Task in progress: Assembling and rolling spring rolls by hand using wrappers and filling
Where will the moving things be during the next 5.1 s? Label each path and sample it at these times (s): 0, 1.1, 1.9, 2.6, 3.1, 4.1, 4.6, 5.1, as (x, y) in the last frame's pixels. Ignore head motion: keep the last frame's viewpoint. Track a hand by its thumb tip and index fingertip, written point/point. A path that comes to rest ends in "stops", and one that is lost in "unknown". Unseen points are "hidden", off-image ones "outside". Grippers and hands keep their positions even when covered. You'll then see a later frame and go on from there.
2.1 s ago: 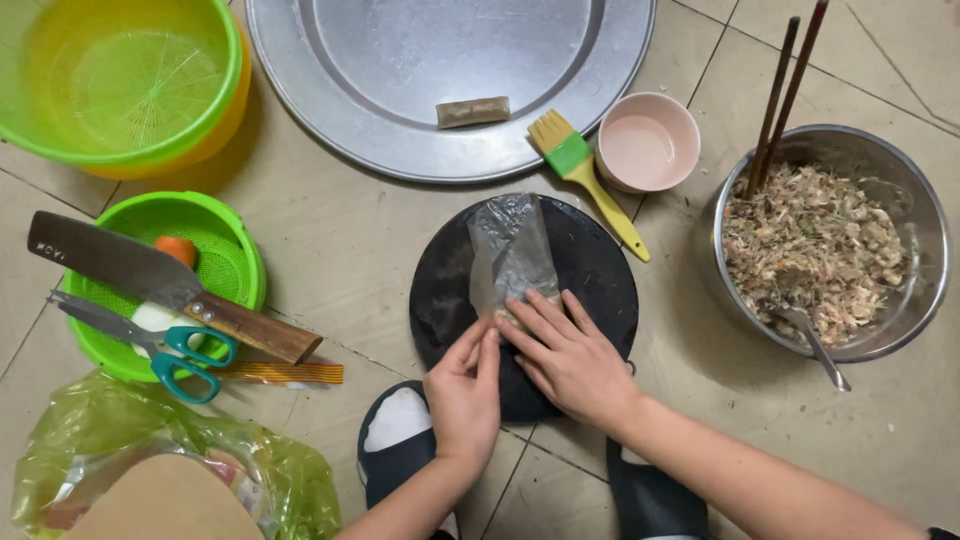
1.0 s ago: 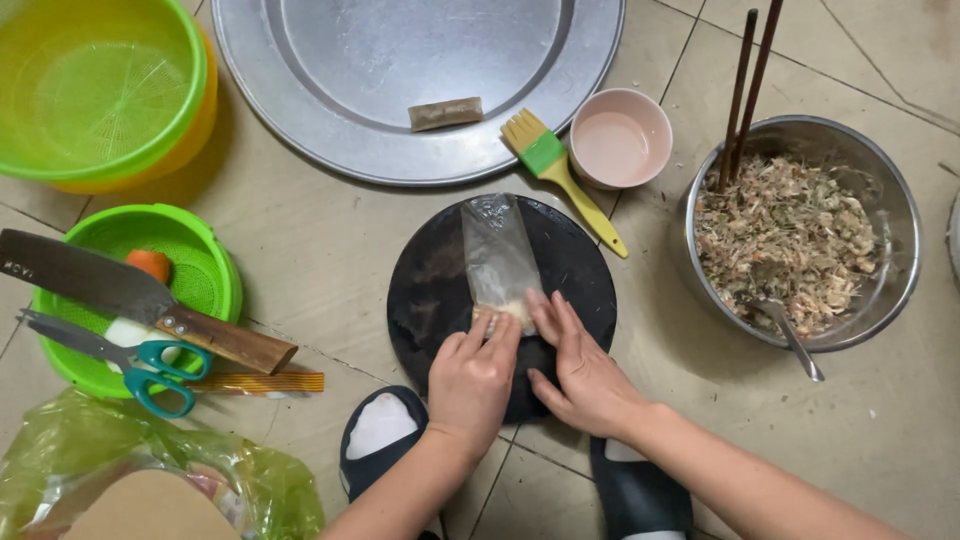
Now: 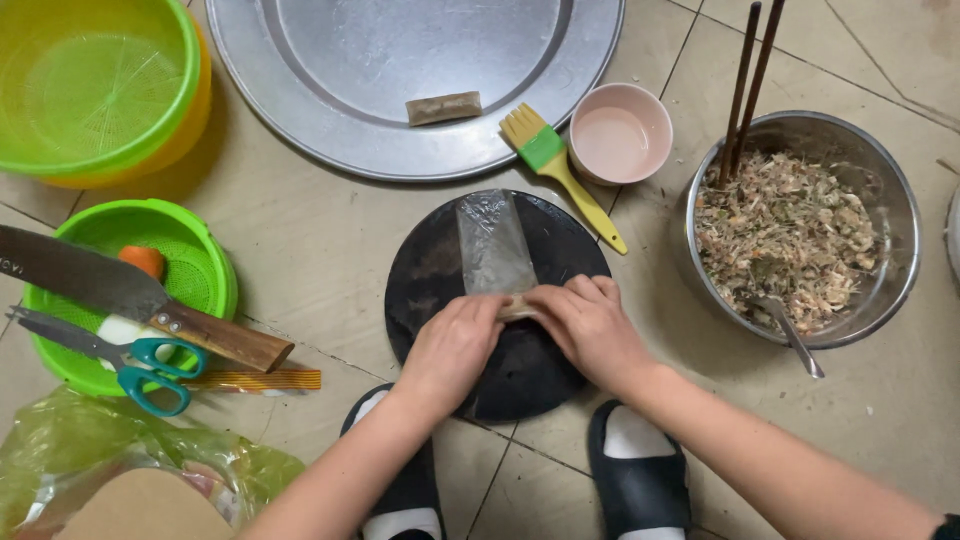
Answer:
spring roll: (507, 303) (502, 282) (505, 306) (509, 294) (506, 289) (504, 255) (505, 249) (508, 224)
left hand: (499, 320)/(502, 302) (485, 313)/(479, 284) (484, 327)/(479, 308) (481, 299)/(485, 289) (480, 309)/(487, 288) (484, 258)/(481, 247) (485, 266)/(490, 246) (492, 231)/(493, 220)
right hand: (533, 311)/(526, 297) (534, 302)/(528, 279) (537, 315)/(529, 300) (533, 281)/(533, 278) (531, 301)/(524, 286) (525, 246)/(531, 238) (521, 266)/(516, 245) (520, 218)/(516, 197)

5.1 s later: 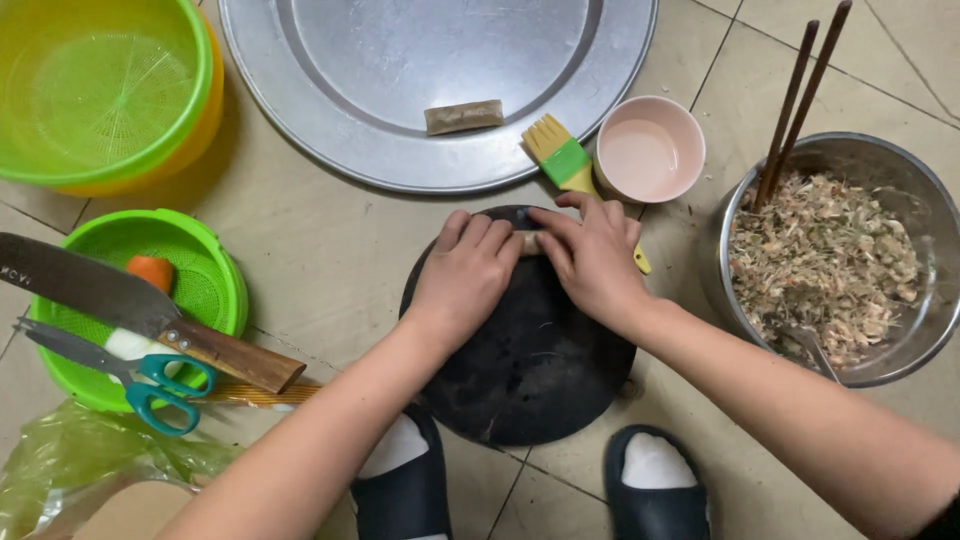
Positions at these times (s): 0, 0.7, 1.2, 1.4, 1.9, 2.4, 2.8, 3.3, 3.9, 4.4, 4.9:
spring roll: (528, 241) (528, 249) (506, 169) (481, 78) (460, 108) (450, 93) stops
rice paper sheet: (135, 511) (135, 511) (135, 511) (135, 511) (135, 511) (135, 511) (135, 511) (135, 511) outside (239, 389) (516, 305)
left hand: (512, 249)/(513, 237) (527, 263)/(504, 235) (480, 269)/(457, 246) (452, 298)/(443, 276) (432, 366)/(430, 339) (440, 380)/(446, 355) (396, 390)/(397, 368) outside outside (413, 463)/(385, 494) (569, 406)/(547, 389)
right hand: (541, 236)/(537, 214) (534, 244)/(527, 247) (497, 171)/(498, 171) (483, 92)/(485, 92) (464, 102)/(463, 106) (429, 144)/(432, 82) (516, 387)/(500, 375) (575, 415)/(547, 394) (581, 429)/(559, 413) (590, 434)/(567, 417) (797, 433)/(785, 379)

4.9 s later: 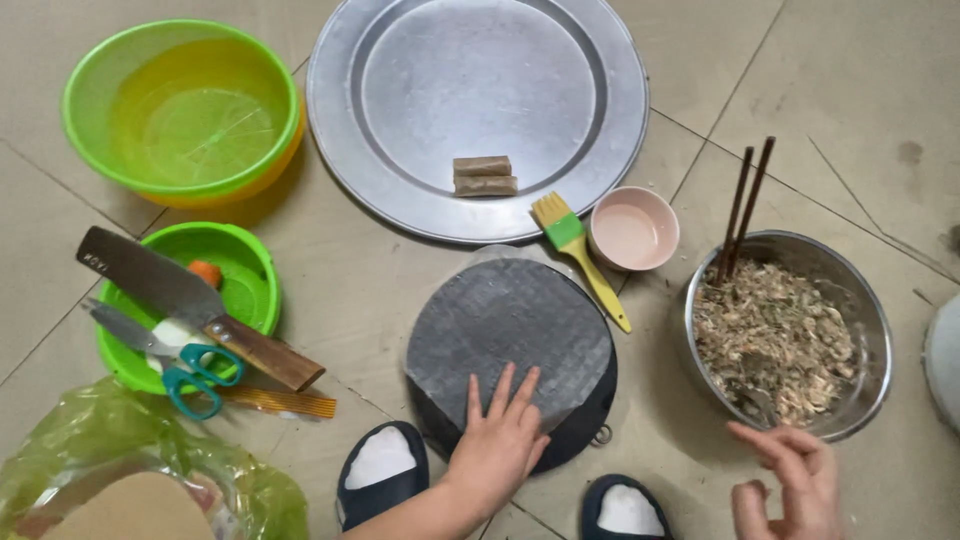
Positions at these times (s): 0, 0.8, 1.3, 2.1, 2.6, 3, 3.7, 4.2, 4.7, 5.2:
metal spoon: hidden (792, 386) (817, 373) (776, 397) (781, 401) (787, 386) (798, 376) (791, 400) (788, 387) (788, 387)
left hand: (547, 445)/(529, 428) (514, 465)/(518, 440) (519, 466)/(520, 443) (516, 471)/(519, 443) (517, 472)/(518, 444) (517, 472)/(517, 444) (515, 474)/(517, 441) (517, 473)/(517, 442) (516, 474)/(515, 442) (490, 475)/(497, 442)
right hand: (745, 480)/(735, 429) (790, 421)/(777, 396) (814, 411)/(800, 394) (785, 416)/(767, 401) (791, 430)/(774, 416) (792, 415)/(782, 398) (805, 401)/(786, 389) (823, 399)/(791, 398) (762, 388)/(751, 367) (586, 294)/(609, 290)

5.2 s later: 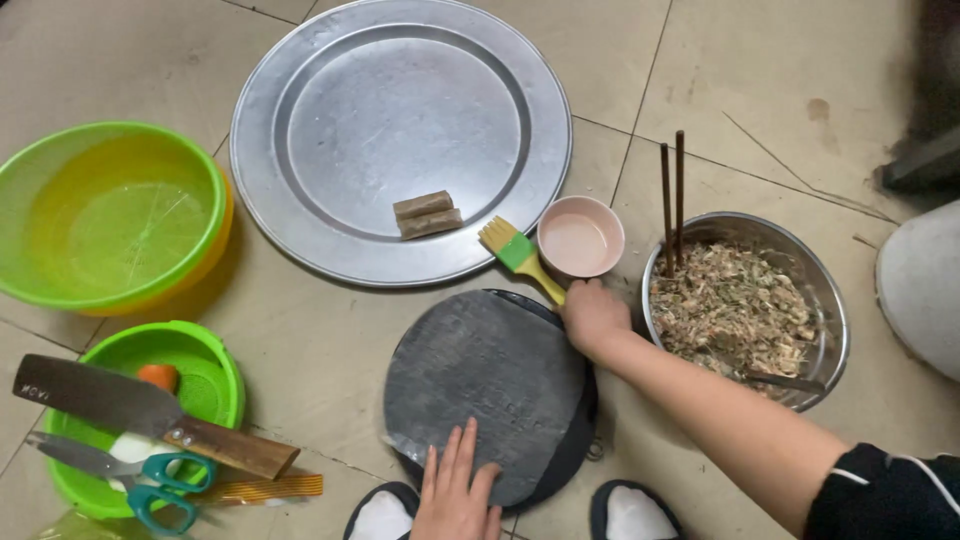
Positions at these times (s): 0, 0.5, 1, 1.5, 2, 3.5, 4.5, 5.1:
yellow and green pastry brush: (533, 267) (575, 214) (594, 223) (612, 230) (622, 245) (544, 312) (493, 337) (506, 436)
left hand: (495, 515)/(496, 479) (495, 519)/(495, 475) (500, 516)/(501, 480) (496, 518)/(500, 478) (493, 514)/(501, 482) (457, 527)/(461, 478) (458, 529)/(465, 476) (450, 533)/(456, 480)
right hand: (555, 309)/(577, 300) (617, 206)/(608, 203) (612, 206)/(616, 211) (616, 227)/(621, 204) (637, 251)/(630, 230) (539, 327)/(536, 311) (502, 358)/(494, 355) (525, 435)/(532, 437)

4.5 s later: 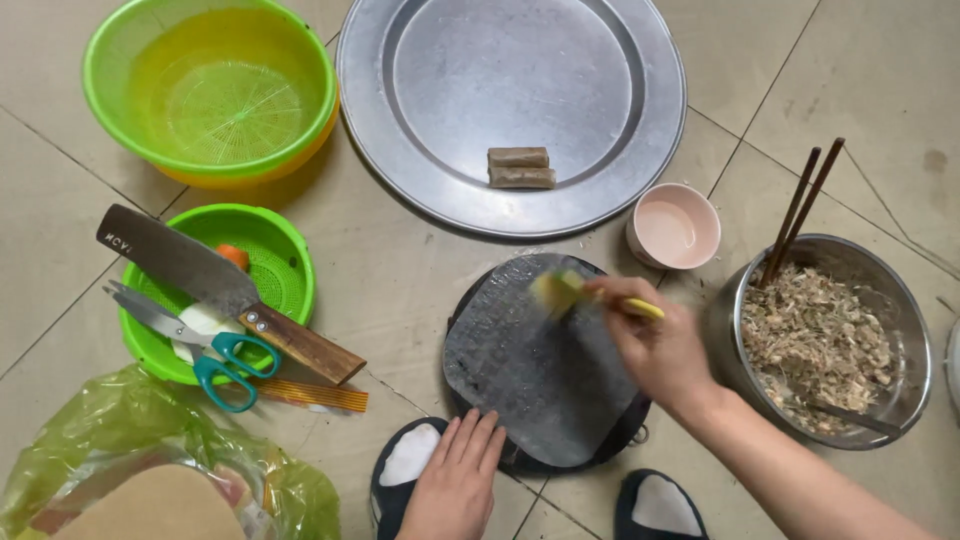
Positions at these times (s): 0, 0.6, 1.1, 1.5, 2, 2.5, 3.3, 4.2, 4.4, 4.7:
yellow and green pastry brush: (595, 295) (593, 393) (671, 359) (633, 460) (691, 368) (717, 330) (604, 254) (623, 247) stops
metal spoon: (852, 417) (852, 417) (852, 417) (852, 417) (852, 417) (852, 417) hidden (840, 406) (839, 385) (827, 384)
left hand: (487, 475)/(504, 428) (476, 478)/(493, 430) (481, 473)/(513, 429) (481, 465)/(513, 429) (483, 475)/(512, 429) (468, 475)/(507, 428) (488, 453)/(508, 426) (476, 452)/(491, 426) (485, 472)/(483, 426) (478, 469)/(478, 427)
right hand: (596, 319)/(590, 314) (606, 398)/(615, 402) (666, 392)/(663, 400) (653, 466)/(646, 481) (678, 412)/(675, 419) (712, 381)/(708, 391) (649, 318)/(619, 306) (854, 414)/(849, 420) (869, 388)/(839, 387) (832, 420)/(835, 396)

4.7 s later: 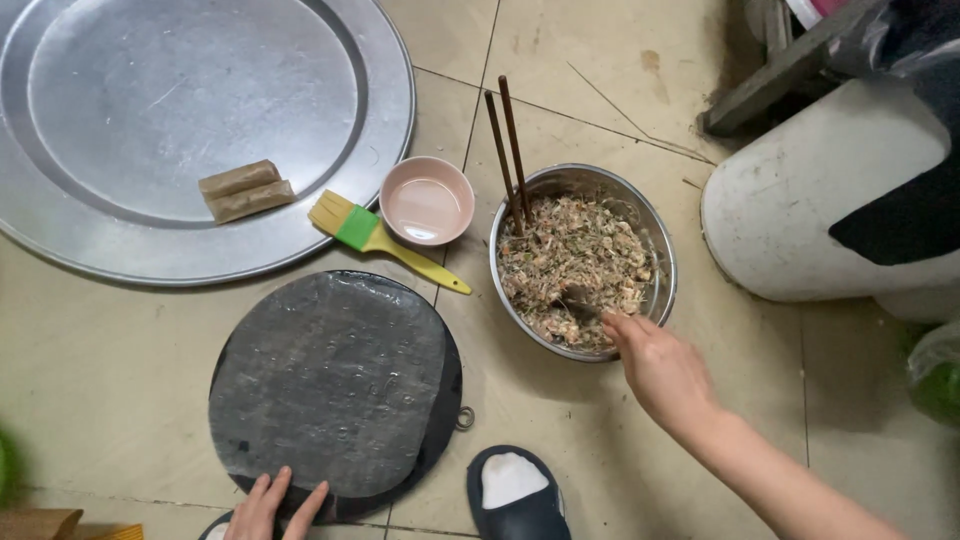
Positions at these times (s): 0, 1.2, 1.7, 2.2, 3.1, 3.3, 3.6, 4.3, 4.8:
metal spoon: (593, 310) (630, 303) (616, 324) (389, 430) (412, 463) (386, 446) (564, 335) (581, 313) (586, 317)
left hand: (335, 524)/(326, 478) (306, 514)/(324, 482) (368, 529)/(390, 490) (350, 534)/(365, 502) (363, 511)/(379, 500) (363, 504)/(363, 500) (351, 503)/(353, 501) (345, 501)/(353, 498) (343, 499)/(351, 498)
right hand: (609, 339)/(608, 315) (690, 310)/(666, 310) (668, 323)/(647, 329) (461, 412)/(443, 413) (497, 466)/(473, 461) (471, 460)/(450, 450) (627, 368)/(621, 347) (630, 326)/(602, 321) (617, 337)/(604, 326)

